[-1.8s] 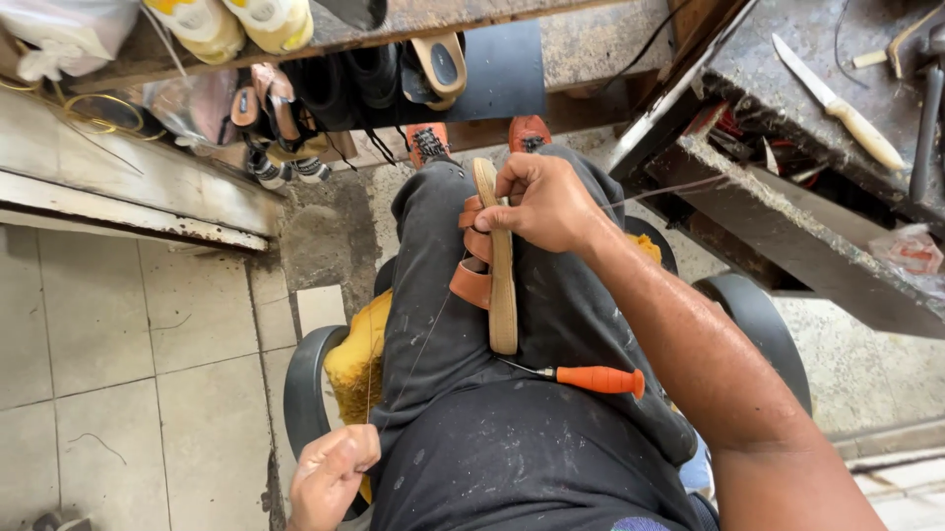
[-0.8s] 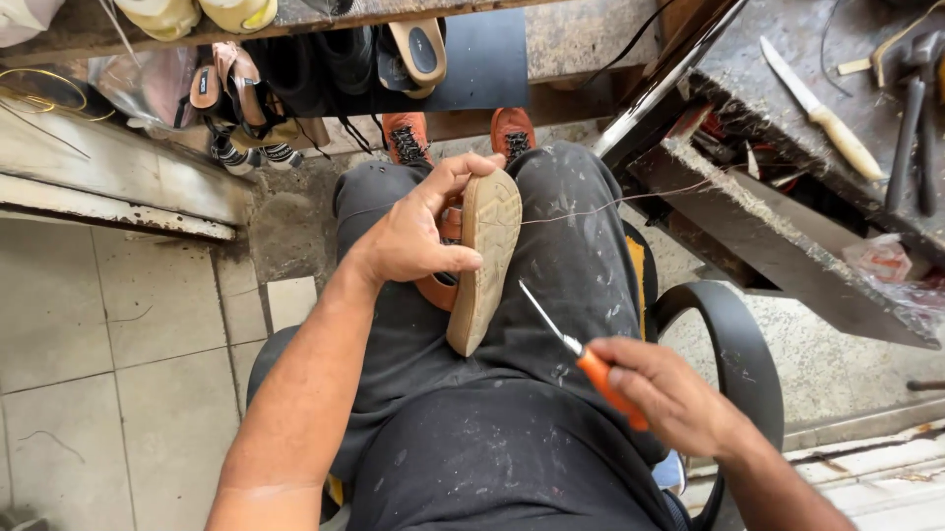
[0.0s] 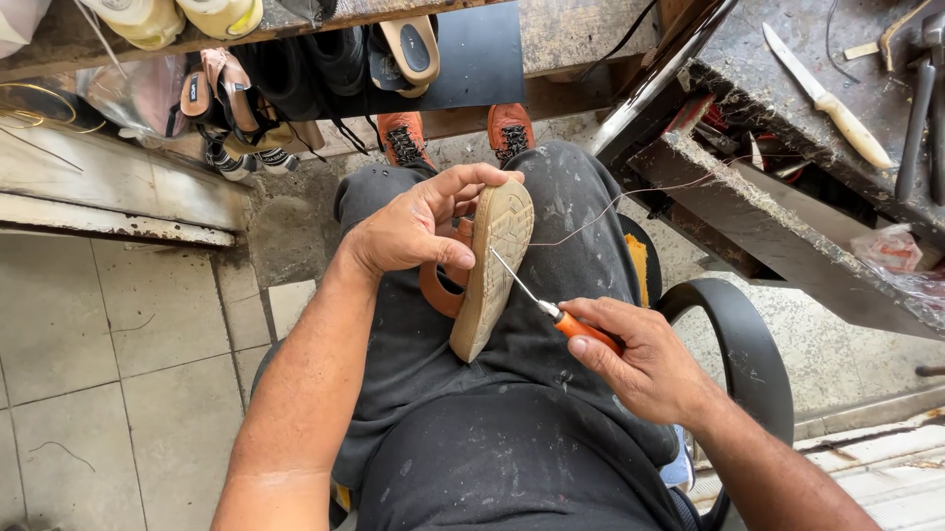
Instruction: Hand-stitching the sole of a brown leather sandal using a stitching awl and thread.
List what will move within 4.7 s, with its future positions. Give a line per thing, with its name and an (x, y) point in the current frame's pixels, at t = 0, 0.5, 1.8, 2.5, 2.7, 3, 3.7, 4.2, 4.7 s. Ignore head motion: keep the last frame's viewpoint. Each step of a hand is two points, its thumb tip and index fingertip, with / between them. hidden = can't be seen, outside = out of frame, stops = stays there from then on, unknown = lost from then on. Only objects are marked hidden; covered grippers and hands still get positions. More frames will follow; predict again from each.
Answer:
brown leather sandal: (487, 268) (489, 270) (470, 281) (470, 280) (470, 281) (469, 281) (475, 282) (485, 281) (484, 279)
orange-handled stitching awl: (569, 323) (595, 307) (580, 286) (573, 285) (571, 286) (576, 284) (566, 272) (602, 271) (585, 257)
left hand: (476, 266)/(503, 174) (491, 271)/(519, 169) (481, 279)/(519, 190) (480, 281)/(516, 187) (481, 281)/(516, 188) (479, 280)/(515, 188) (496, 268)/(498, 171) (495, 251)/(493, 239) (499, 253)/(513, 202)
right hand: (573, 335)/(552, 306) (618, 310)/(587, 289) (614, 307)/(579, 277) (601, 307)/(567, 277) (599, 306)/(563, 279) (604, 309)/(566, 270) (593, 295)/(560, 265) (611, 300)/(568, 253) (601, 290)/(547, 239)

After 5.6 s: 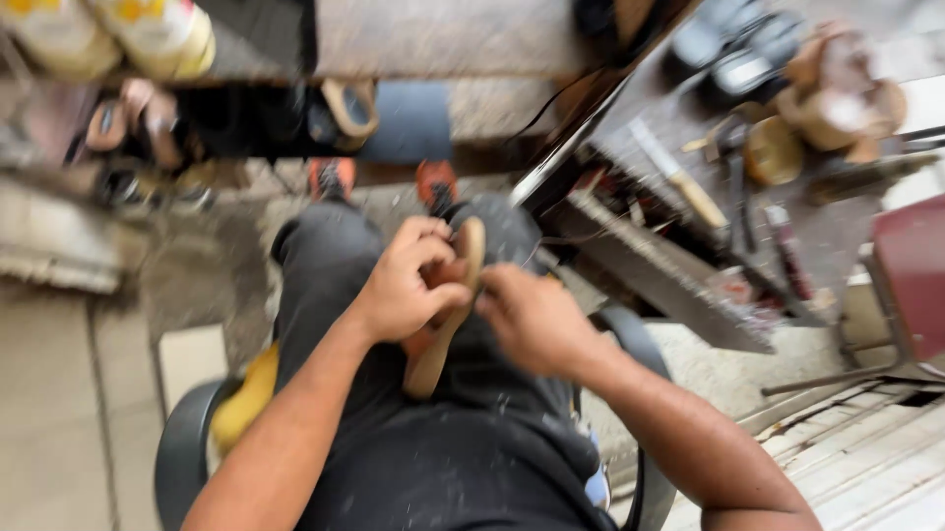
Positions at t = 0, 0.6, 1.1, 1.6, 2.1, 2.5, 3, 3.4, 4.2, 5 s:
brown leather sandal: (449, 313) (460, 295) (461, 296) (463, 297) (462, 297) (463, 294) (467, 291) (468, 294) (443, 298) (412, 268)
orange-handled stitching awl: hidden hidden hidden hidden hidden hidden (575, 307) (568, 301) (556, 292) (503, 406)
thin stitching thread: hidden hidden hidden (310, 342) (397, 318) (299, 382) (315, 374) (303, 374) (294, 380) (487, 252)
left hand: (470, 298)/(446, 271) (388, 351)/(366, 278) (420, 320)/(434, 262) (200, 384)/(203, 381) (315, 377)/(382, 343) (396, 300)/(441, 311) (434, 343)/(462, 313) (458, 370)/(483, 316) (396, 328)/(404, 303) (428, 341)/(397, 263)
right hand: (484, 303)/(479, 289) (503, 280)/(508, 281) (509, 279)/(516, 285) (514, 285)/(518, 294) (506, 281)/(512, 287) (508, 272)/(515, 290) (507, 285)/(527, 306) (508, 284)/(525, 303) (484, 289)/(533, 287) (450, 324)/(452, 297)

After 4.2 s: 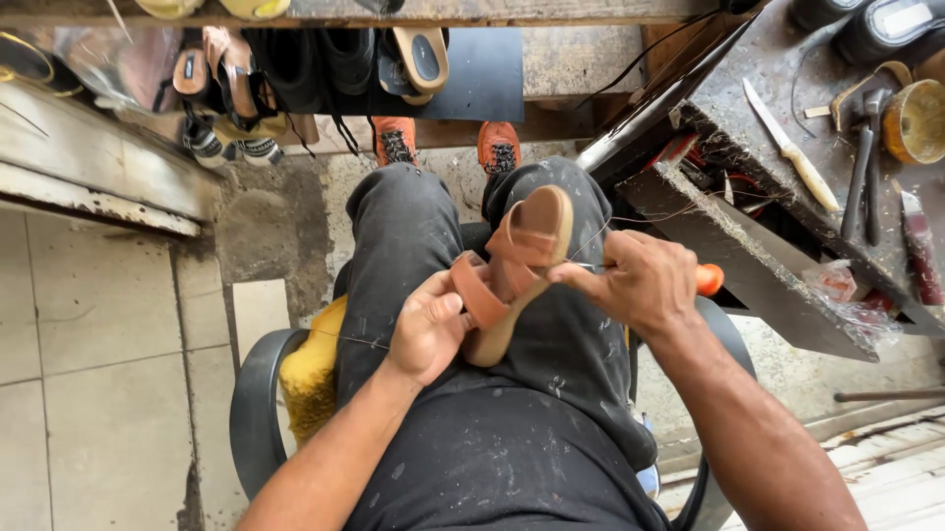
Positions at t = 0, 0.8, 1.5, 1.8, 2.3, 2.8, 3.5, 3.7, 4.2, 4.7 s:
brown leather sandal: (514, 271) (484, 238) (491, 229) (489, 250) (484, 260) (479, 263) (480, 260) (484, 262) stops
orange-handled stitching awl: (632, 273) (563, 387) stops
thin stitching thread: (362, 341) (565, 226) (576, 225) (563, 226) (537, 221) (573, 227) (567, 202) (560, 203) (634, 187) (442, 263)
left hand: (463, 298)/(472, 272) (493, 314)/(468, 231) (495, 314)/(471, 233) (439, 252)/(418, 220) (500, 222)/(465, 151) (488, 231)/(464, 179) (471, 260)/(440, 197) (336, 276)/(305, 236) (359, 301)/(316, 244) (420, 297)/(424, 326)
right hand: (558, 264)/(611, 267) (519, 298)/(523, 271) (630, 187)/(666, 180) (603, 188)/(622, 174) (567, 266)/(572, 239) (650, 322)/(666, 326) (627, 200)/(626, 213) (621, 206)/(625, 222) outside/(920, 140) (481, 220)/(518, 182)

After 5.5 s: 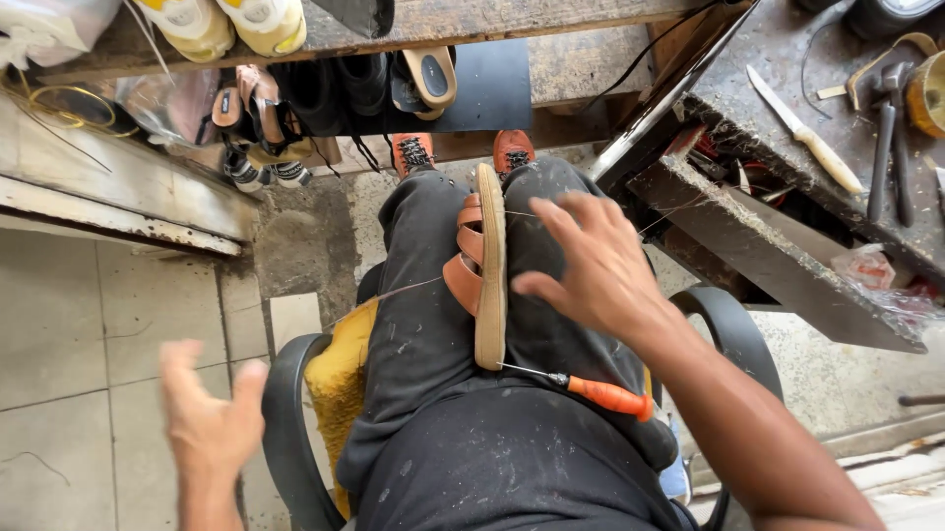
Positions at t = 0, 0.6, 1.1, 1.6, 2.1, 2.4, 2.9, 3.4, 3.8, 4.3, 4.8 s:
brown leather sandal: (484, 265) (486, 261) (504, 262) (500, 264) (500, 273) (485, 280) stops
orange-handled stitching awl: (580, 386) (579, 379) (587, 327) (573, 317) (609, 282) (601, 277) (584, 277) (607, 270) stops
left hand: (265, 369)/(228, 342) (497, 248)/(509, 170) (494, 262)/(518, 163) (485, 271)/(515, 168) (511, 281)/(527, 180) (496, 276)/(517, 184) (508, 283)/(515, 184) (505, 280)/(517, 183) stops
right hand: (516, 292)/(533, 219) (584, 394)/(584, 379) (596, 338)/(586, 302) (580, 330)/(567, 295) (631, 295)/(586, 263) (610, 286)/(567, 259) (586, 288)/(547, 259) (582, 285)/(538, 260) (577, 285)/(531, 258) (575, 287)/(528, 259) (567, 287)/(529, 259)

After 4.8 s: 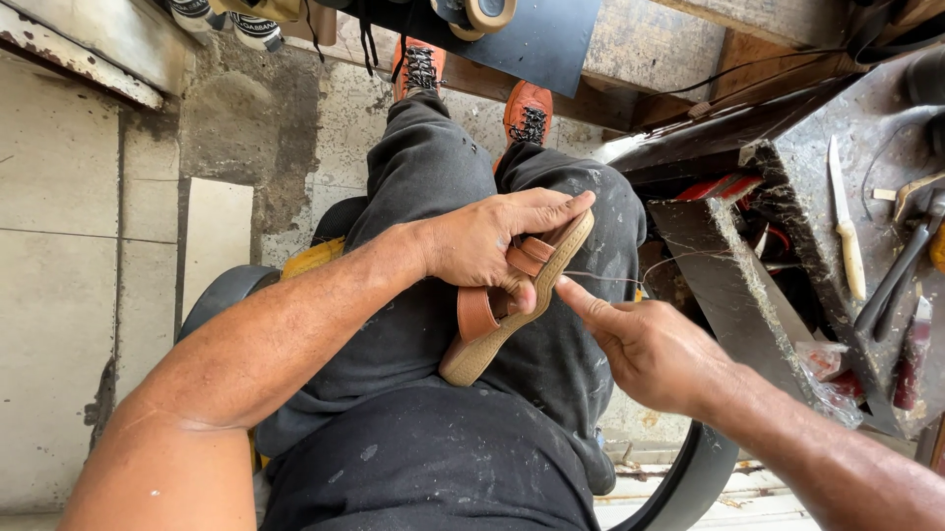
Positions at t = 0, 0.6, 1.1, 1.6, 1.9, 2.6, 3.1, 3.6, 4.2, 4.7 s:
brown leather sandal: (514, 301) (510, 301) (514, 303) (537, 296) (547, 295) (547, 289) (548, 295) (551, 298) (527, 289) (521, 277)
orange-handled stitching awl: (622, 307) hidden hidden hidden hidden hidden hidden (669, 357) (681, 356) (692, 355)
thin stitching thread: (623, 280) (623, 280) (623, 280) (623, 280) (425, 275) (366, 298) (370, 301) (374, 305) (368, 300) (594, 278)
left hand: (531, 310)/(589, 201) (528, 317)/(587, 197) (536, 320)/(590, 196) (562, 357)/(579, 186) (371, 297)/(374, 296) (517, 404)/(509, 312) (554, 379)/(569, 314) (566, 386)/(573, 336) (538, 355)/(525, 285) (530, 338)/(504, 272)
right hand: (593, 332)/(557, 283) (586, 321)/(552, 276) (591, 320)/(569, 294) (584, 309)/(599, 310) (605, 311)/(616, 316) (606, 299)/(609, 311) (606, 294)/(609, 321) (604, 302)/(613, 326) (566, 312)/(581, 312) (580, 312)/(644, 327)

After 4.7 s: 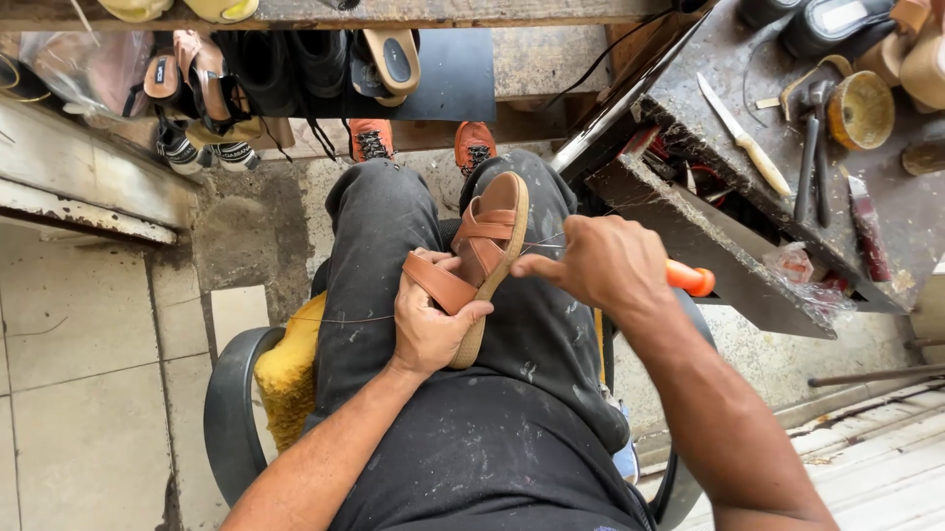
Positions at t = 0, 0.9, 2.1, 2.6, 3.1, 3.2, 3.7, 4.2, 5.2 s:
brown leather sandal: (481, 263) (472, 263) (460, 267) stops
orange-handled stitching awl: (620, 265) (537, 377) stops
thin stitching thread: (543, 245) (527, 239) (528, 274) (543, 234) (560, 214) (556, 220) (646, 197) (413, 282) (611, 243)
left hand: (496, 303)/(458, 257) (476, 320)/(450, 279) (476, 258)/(454, 191) (478, 263)/(459, 197) (468, 293)/(415, 206) (451, 287)/(403, 220) (215, 306)/(151, 274) (417, 295)/(408, 311) (269, 300)/(186, 251)
right hand: (520, 263)/(582, 261) (560, 248)/(571, 249) (553, 374)/(554, 341) (603, 272)/(601, 231) (650, 204)/(655, 181) (644, 213)/(642, 195) (843, 184)/(866, 162) (455, 242)/(494, 206) (549, 383)/(548, 362)

